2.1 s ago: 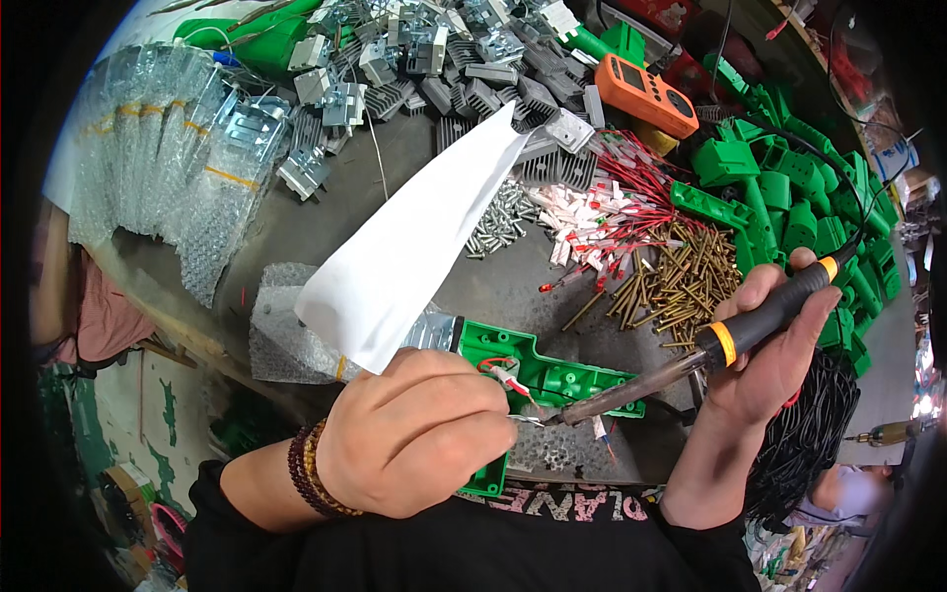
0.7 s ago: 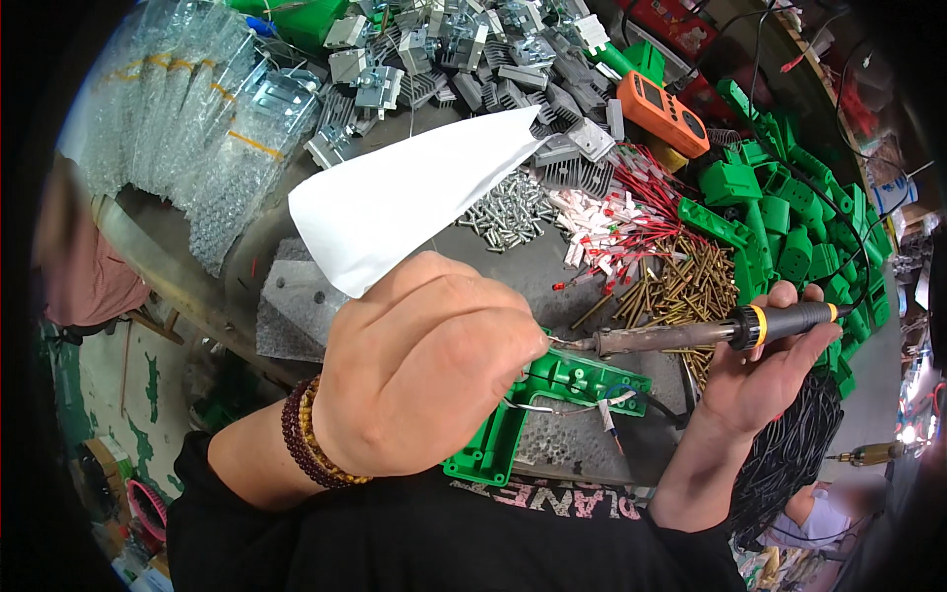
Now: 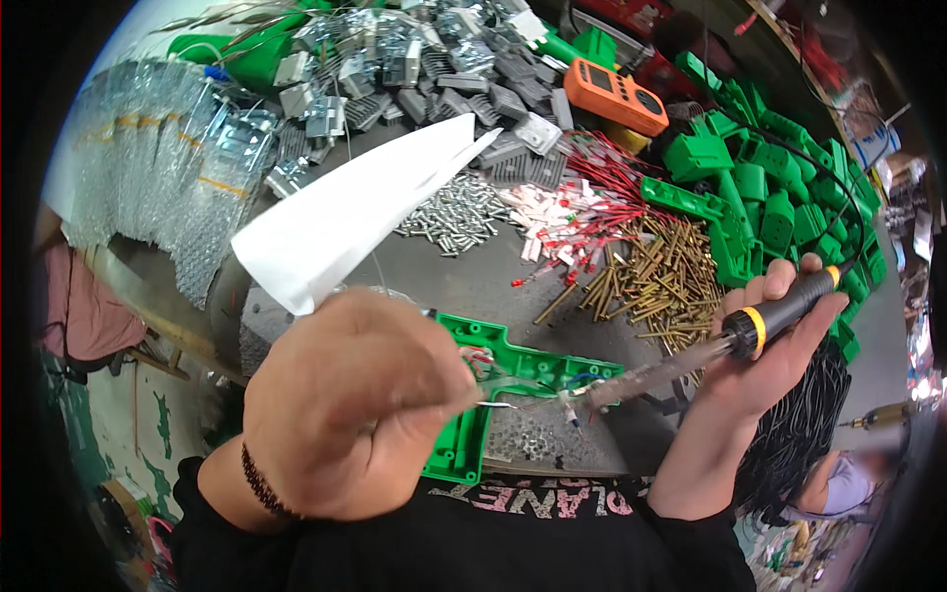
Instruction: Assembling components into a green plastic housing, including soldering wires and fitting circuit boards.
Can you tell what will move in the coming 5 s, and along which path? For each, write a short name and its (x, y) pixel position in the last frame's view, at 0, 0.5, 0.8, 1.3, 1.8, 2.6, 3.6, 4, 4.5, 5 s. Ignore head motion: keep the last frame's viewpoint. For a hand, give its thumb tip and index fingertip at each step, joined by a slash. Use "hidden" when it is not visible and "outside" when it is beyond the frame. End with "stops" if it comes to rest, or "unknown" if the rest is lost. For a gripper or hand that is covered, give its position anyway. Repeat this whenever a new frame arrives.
black and yellow soldering iron: (744, 332) (733, 346) (733, 347) (731, 345) (814, 305) (702, 119) stops
folded white paper sheet: (352, 212) (445, 276) (445, 271) (441, 270) (517, 221) (566, 103) stops
green plastic housing with bubble-wrapped metal blade: (491, 363) (491, 363) (491, 363) (491, 363) (491, 363) (491, 363) (486, 365) (487, 371) (522, 363) (506, 353)
thin silver solder wire: (377, 269) (378, 204) (381, 204) (383, 202) (415, 164) stops
black power cord with labelled leads: (651, 401) (651, 401) (651, 401) (651, 401) (651, 401) (651, 401) (603, 406) (618, 312) (626, 337) (626, 337)
left hand: (461, 390)/(451, 399) (515, 474)/(528, 489) (522, 480)/(527, 487) (513, 485)/(515, 491) (560, 271)/(583, 210) (468, 327)/(507, 304) (469, 425)/(478, 409) (451, 400)/(454, 386) (480, 398)/(494, 356) (459, 308)/(487, 270)
right hand: (842, 306)/(810, 249) (838, 291)/(799, 245) (839, 293)/(801, 244) (838, 293)/(800, 242) (890, 334)/(873, 280) (740, 281)/(742, 259) (544, 412)/(544, 395) (555, 339)/(557, 312) (529, 474)/(525, 443) (502, 427)/(490, 392)

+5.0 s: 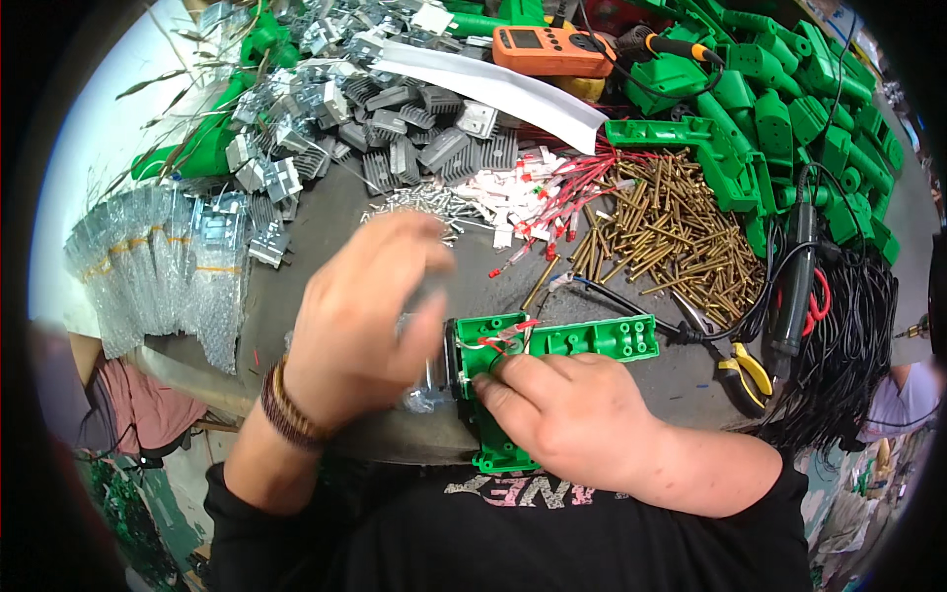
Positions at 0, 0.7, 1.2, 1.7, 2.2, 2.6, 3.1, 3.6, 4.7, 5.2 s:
green plastic housing with bubble-wrapped metal blade: (503, 346) (505, 346) (502, 363) (502, 363) (498, 358) (492, 354) (491, 359) (491, 359) (478, 348) (497, 363)
grey finned heat sink: hidden hidden (376, 178) (352, 202) (465, 465) (465, 457) (468, 462) (461, 462) hidden (465, 454)
left hand: (435, 318)/(444, 277) (440, 408)/(454, 380) (360, 198)/(370, 161) (347, 216)/(356, 175) (436, 461)/(474, 433) (433, 456)/(468, 446) (440, 462)/(472, 450) (436, 469)/(461, 442) (617, 501)/(654, 369) (381, 338)/(338, 272)
right hand: (513, 419)/(493, 389) (521, 433)/(519, 418) (580, 451)/(556, 438) (718, 569)/(766, 582) (545, 468)/(529, 461) (542, 463)/(530, 458) (550, 467)/(540, 462) (550, 470)/(538, 463) (540, 481)/(511, 444) (539, 478)/(521, 456)

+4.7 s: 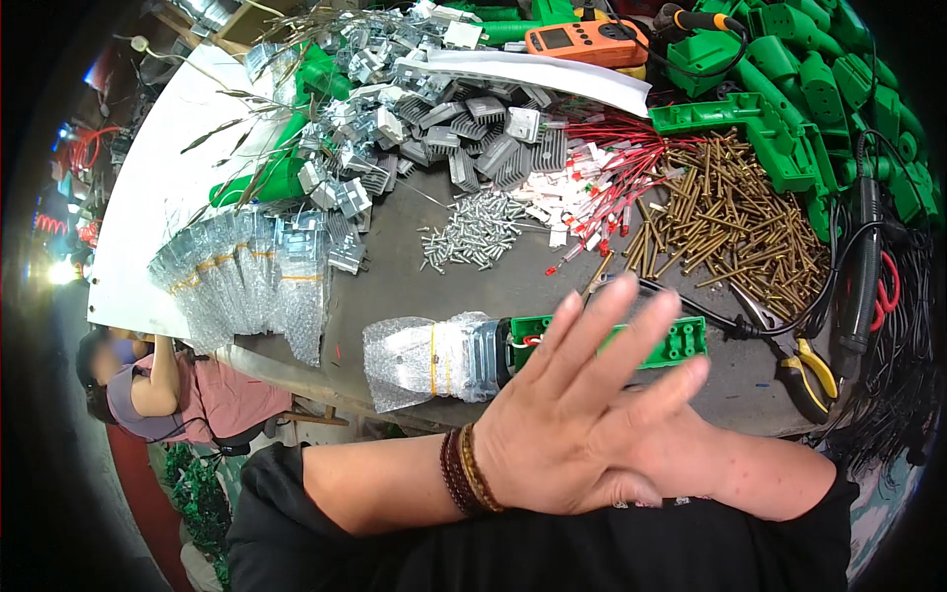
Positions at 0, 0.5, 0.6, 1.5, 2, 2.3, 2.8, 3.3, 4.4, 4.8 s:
green plastic housing with bubble-wrapped metal blade: (533, 343) (547, 357) (546, 362) (544, 356) (544, 356) (544, 356) (544, 356) (542, 353) (559, 368) (559, 365)
metal thermostat with white block and probe: (345, 252) (345, 252) (345, 252) (409, 251) (394, 152) hidden hidden hidden hidden hidden
left hand: (649, 499)/(690, 365) (438, 335)/(396, 280) (367, 283)/(331, 247) (426, 307)/(372, 259) (318, 135)/(337, 92) (285, 141)/(308, 101) (518, 493)/(521, 490) (458, 403)/(449, 367) (481, 407)/(462, 374) (486, 403)/(458, 378)
right hand: (589, 474)/(563, 435) (585, 471)/(569, 447) (586, 471)/(574, 448) (383, 231)/(401, 228) (410, 282)/(388, 270) (655, 457)/(599, 355) (645, 508)/(587, 474) (713, 431)/(672, 382) (643, 426)/(619, 381) (608, 434)/(565, 388)

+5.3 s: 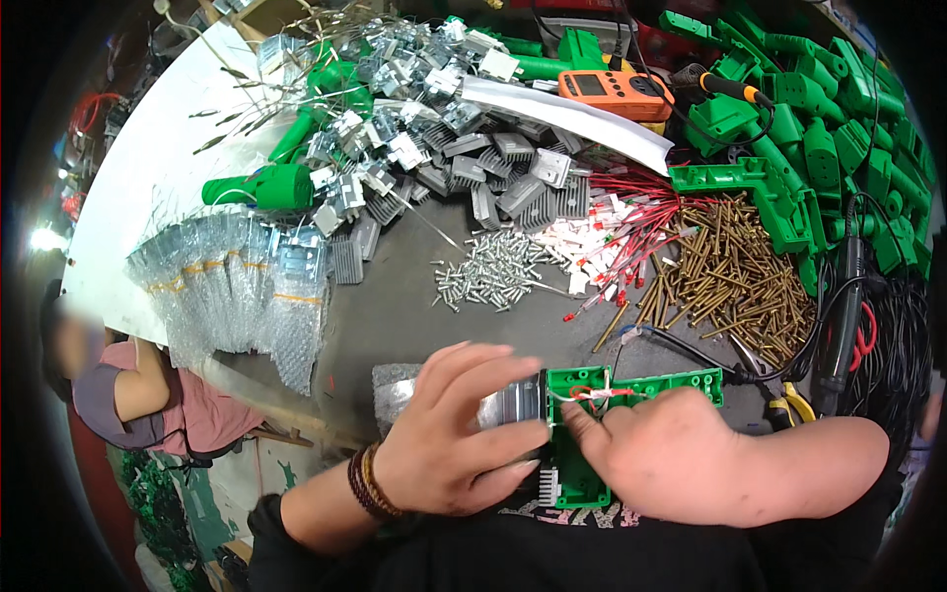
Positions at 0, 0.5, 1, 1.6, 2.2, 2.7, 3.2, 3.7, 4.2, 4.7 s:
black and yellow soldering iron: (707, 81) (707, 81) (707, 81) (707, 81) (707, 81) (707, 81) (707, 81) (707, 81) (823, 182) (711, 330)
metal thermostat with white block and probe: hidden hidden (622, 534) (622, 477) (581, 475) (583, 456) (585, 467) (584, 458) stops
thin silver solder wire: (441, 234) (441, 234) (441, 234) (441, 234) (441, 234) (441, 234) (441, 234) (436, 221) (412, 268) (387, 319)
left hand: (524, 452)/(521, 419) (547, 426)/(554, 406) (563, 503)/(565, 475) (553, 515)/(551, 482) (552, 512)/(551, 466) (564, 509)/(554, 463) (563, 519)/(545, 472) (568, 298)/(556, 283) (508, 322)/(508, 315) (495, 440)/(495, 434)
right hand: (615, 450)/(587, 406) (605, 512)/(582, 475) (613, 560)/(631, 504) (628, 508)/(608, 447) (588, 492)/(584, 465) (600, 484)/(586, 457) (606, 496)/(589, 477) (780, 111)/(776, 66) (902, 197)/(883, 158) (784, 251)/(746, 251)

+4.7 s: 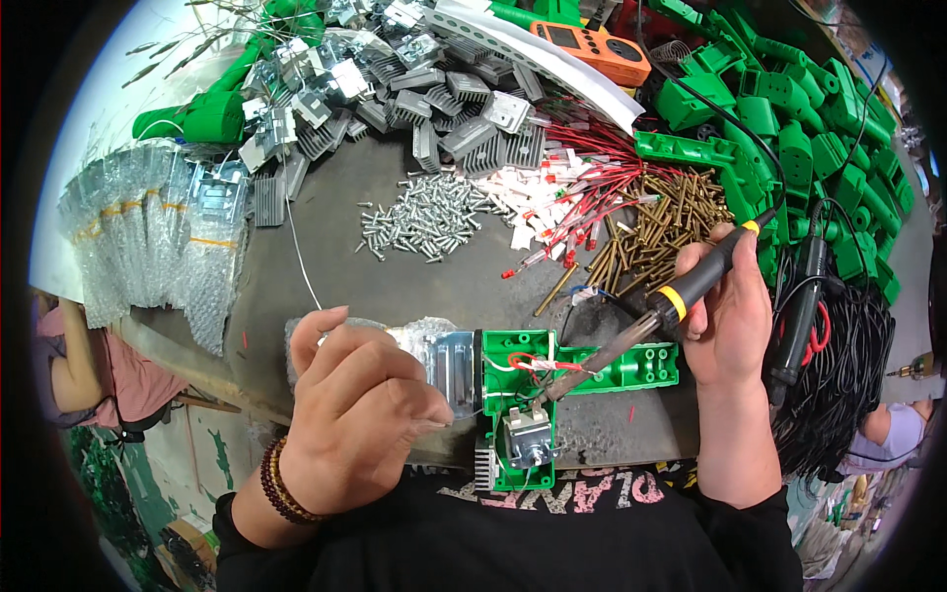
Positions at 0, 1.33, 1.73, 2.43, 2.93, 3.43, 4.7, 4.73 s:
thin silver solder wire: (303, 266) (345, 248) (345, 247) (300, 254) (318, 252) stops
left hand: (424, 413)/(424, 407) (466, 405)/(475, 413) (461, 409)/(480, 414) (440, 433)/(438, 417) (537, 376)/(543, 343) (503, 395)/(518, 379) (504, 380)/(525, 373) (504, 380)/(524, 373)
right hand: (755, 234)/(714, 227) (755, 242)/(710, 228) (753, 243)/(709, 228) (754, 242)/(711, 226) (754, 243)/(712, 229) (763, 246)/(719, 227) (771, 252)/(726, 230) (771, 252)/(726, 230)

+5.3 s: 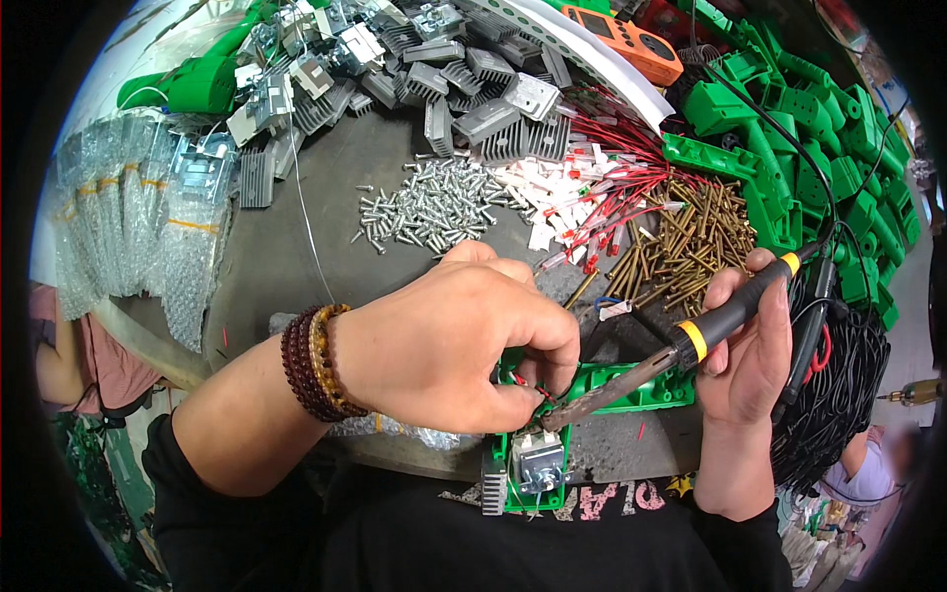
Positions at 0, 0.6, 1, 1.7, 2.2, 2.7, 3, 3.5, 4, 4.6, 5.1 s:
black and yellow soldering iron: (691, 342) (720, 334) (726, 336) (726, 338) (731, 334) (728, 334) (723, 333) (725, 331) (700, 329) (689, 331) (686, 332)
thin silver solder wire: (312, 244) (312, 244) (312, 244) (312, 244) (312, 244) (312, 244) (312, 244) (308, 231) (287, 246) (358, 232) (375, 234)
left hand: (517, 397)/(532, 392) (520, 399)/(535, 394) (522, 402)/(535, 394) (518, 403)/(535, 394) (534, 405)/(555, 397) (528, 407)/(543, 394) (526, 405)/(540, 391) (392, 451)/(398, 431) (363, 430)/(375, 424) (497, 434)/(511, 416) (512, 443)/(521, 425)
right hand: (785, 276)/(753, 253) (805, 277)/(773, 250) (809, 277)/(781, 252) (810, 277)/(781, 250) (805, 281)/(781, 255) (809, 278)/(782, 252) (807, 277)/(780, 251) (808, 275)/(779, 251) (790, 265)/(758, 248) (778, 262)/(746, 245) (775, 262)/(744, 244)

